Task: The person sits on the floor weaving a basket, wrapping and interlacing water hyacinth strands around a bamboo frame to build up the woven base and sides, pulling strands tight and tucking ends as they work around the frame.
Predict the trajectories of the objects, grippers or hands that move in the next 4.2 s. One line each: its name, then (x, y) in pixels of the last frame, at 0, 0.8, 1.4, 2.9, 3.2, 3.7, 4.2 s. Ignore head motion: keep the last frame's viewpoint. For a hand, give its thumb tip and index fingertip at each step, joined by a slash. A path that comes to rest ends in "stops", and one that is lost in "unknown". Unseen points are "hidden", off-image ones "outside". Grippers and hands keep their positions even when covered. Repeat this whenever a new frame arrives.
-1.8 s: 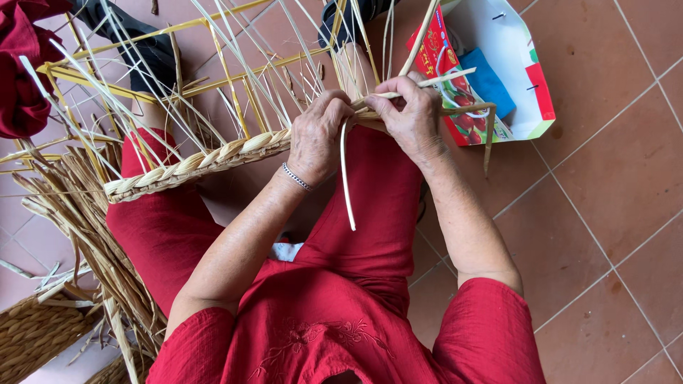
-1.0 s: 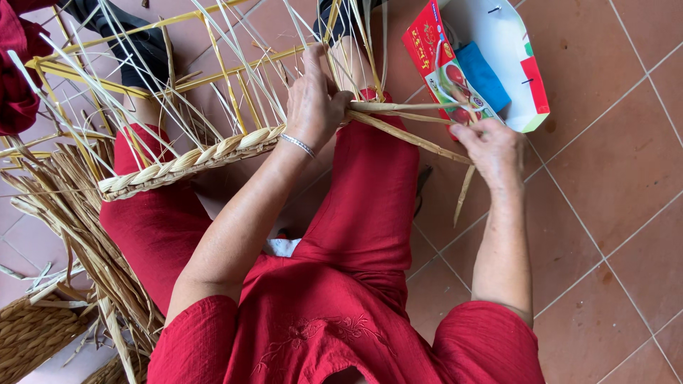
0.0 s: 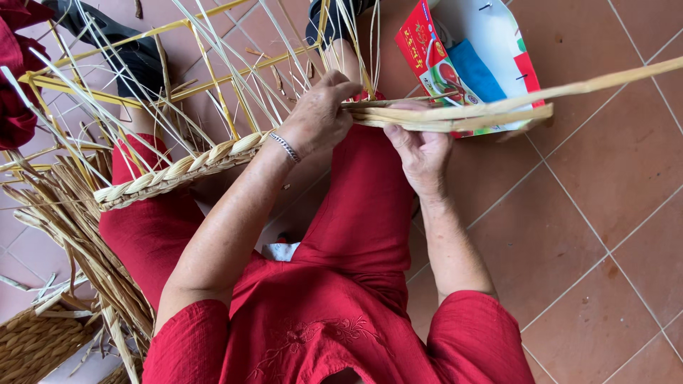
left hand: (342, 112)/(358, 89) (357, 105)/(357, 92) (355, 108)/(356, 92) (356, 71)/(345, 47) (364, 85)/(367, 75) (373, 90)/(369, 83) (362, 77)/(356, 75)
right hand: (388, 121)/(394, 108) (363, 97)/(363, 84) (368, 99)/(368, 95) (383, 122)/(398, 101) (404, 133)/(407, 116) (427, 40)/(422, 32) (371, 64)/(356, 60)

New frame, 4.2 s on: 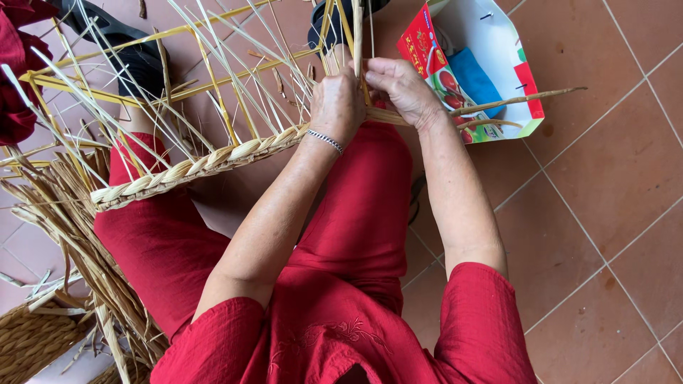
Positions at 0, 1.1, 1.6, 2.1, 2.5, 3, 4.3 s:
woven basket on yellow frame: (219, 112) (223, 115) (224, 106) (267, 67) (274, 56) (217, 88) (212, 123)
dried water hyacinth strand: hidden hidden hidden hidden (50, 236) (133, 222) (466, 103)
left hand: (357, 87)/(352, 85) (352, 126)/(361, 101) (204, 192)/(214, 183) (44, 228)/(48, 224) (76, 233)/(66, 233) (123, 250)/(132, 245) (351, 109)/(344, 95)
right hand: (366, 75)/(352, 70) (434, 87)/(421, 96) (500, 99)/(484, 90) (401, 69)/(394, 75) (408, 67)/(407, 69) (296, 150)/(292, 137) (381, 99)/(381, 100)

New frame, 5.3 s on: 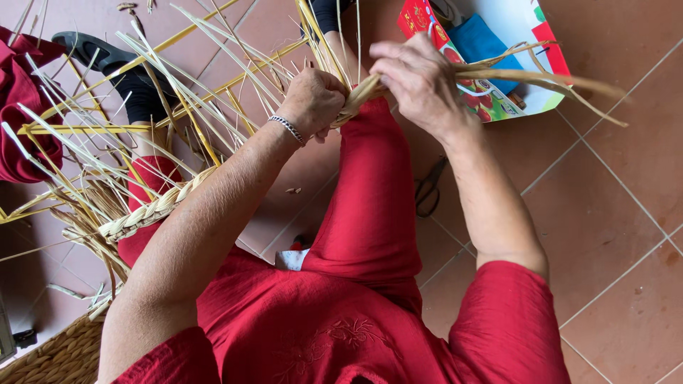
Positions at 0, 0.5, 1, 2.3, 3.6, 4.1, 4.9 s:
woven basket on yellow frame: (203, 133) (202, 135) (230, 53) (238, 158) (245, 152) (237, 162) (246, 155)
dried water hyacinth strand: (470, 73) (447, 91) hidden hidden hidden hidden hidden
left hand: (338, 95)/(351, 104) (352, 79)/(337, 90) outside (194, 237)/(181, 233) (210, 255)/(196, 254) (222, 259)/(204, 245) (228, 244)/(200, 240)
right hand: (380, 78)/(379, 72) (384, 85)/(384, 88) outside/(359, 12) (238, 223)/(208, 217) (242, 179)/(228, 184) (215, 245)/(204, 235) (241, 211)/(243, 211)

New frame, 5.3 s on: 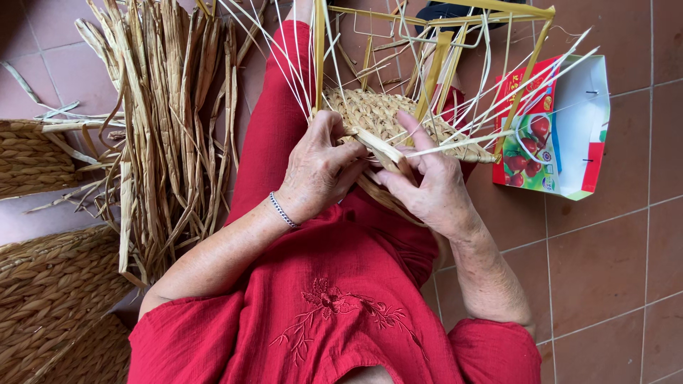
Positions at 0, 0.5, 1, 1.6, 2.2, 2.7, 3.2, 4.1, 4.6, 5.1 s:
left hand: (362, 168)/(364, 151) (333, 131)/(337, 129) (336, 167)/(340, 157) (341, 166)/(335, 158) (356, 138)/(351, 133) (350, 141)/(345, 105) (380, 164)/(372, 154) (366, 144)/(369, 133) (364, 144)/(367, 135) (348, 153)/(377, 130)
right hand: (385, 176)/(407, 110) (436, 148)/(446, 128) (362, 144)/(374, 141) (359, 154)/(382, 155) (379, 174)/(389, 164) (404, 159)/(409, 159) (392, 172)/(398, 168) (371, 197)/(379, 192) (347, 183)/(357, 173) (370, 192)/(369, 169)

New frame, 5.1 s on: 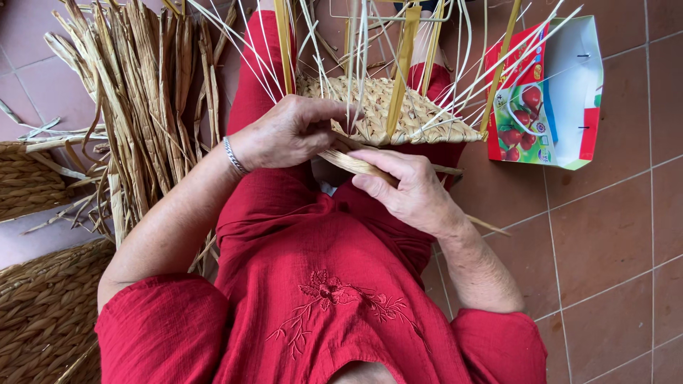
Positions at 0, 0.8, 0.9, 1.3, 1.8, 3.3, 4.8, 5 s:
left hand: (333, 139)/(360, 112) (342, 163)/(366, 113) (351, 172)/(370, 111) (350, 146)/(365, 111) (346, 138)/(332, 135) (352, 153)/(366, 142) (342, 155)/(367, 129) (350, 174)/(374, 139)
right hand: (358, 177)/(356, 154) (372, 144)/(387, 142) (374, 139)/(382, 150) (384, 128)/(387, 130) (363, 137)/(383, 140) (391, 132)/(389, 121) (419, 154)/(434, 122) (412, 168)/(416, 154)

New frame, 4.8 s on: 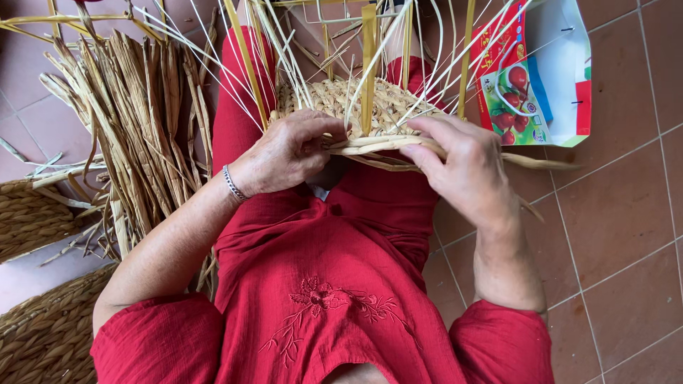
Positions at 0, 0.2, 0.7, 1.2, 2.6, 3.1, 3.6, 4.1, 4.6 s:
woven basket on yellow frame: (361, 91) (360, 91) (361, 91) (362, 87) (357, 89) (353, 88) (357, 83) (356, 83) (347, 85)
left hand: (324, 157)/(345, 128) (334, 175)/(352, 138) (339, 155)/(337, 141) (341, 132)/(329, 125) (332, 146)/(324, 129) (343, 121)/(332, 101) (352, 101)/(343, 91) (346, 148)/(349, 107) (329, 140)/(344, 111)
right hand: (395, 147)/(406, 114) (387, 163)/(387, 147) (369, 140)/(384, 122) (362, 138)/(382, 141) (389, 131)/(413, 125) (368, 144)/(371, 139) (377, 77)/(377, 64) (387, 75)/(381, 59) (417, 152)/(422, 145)

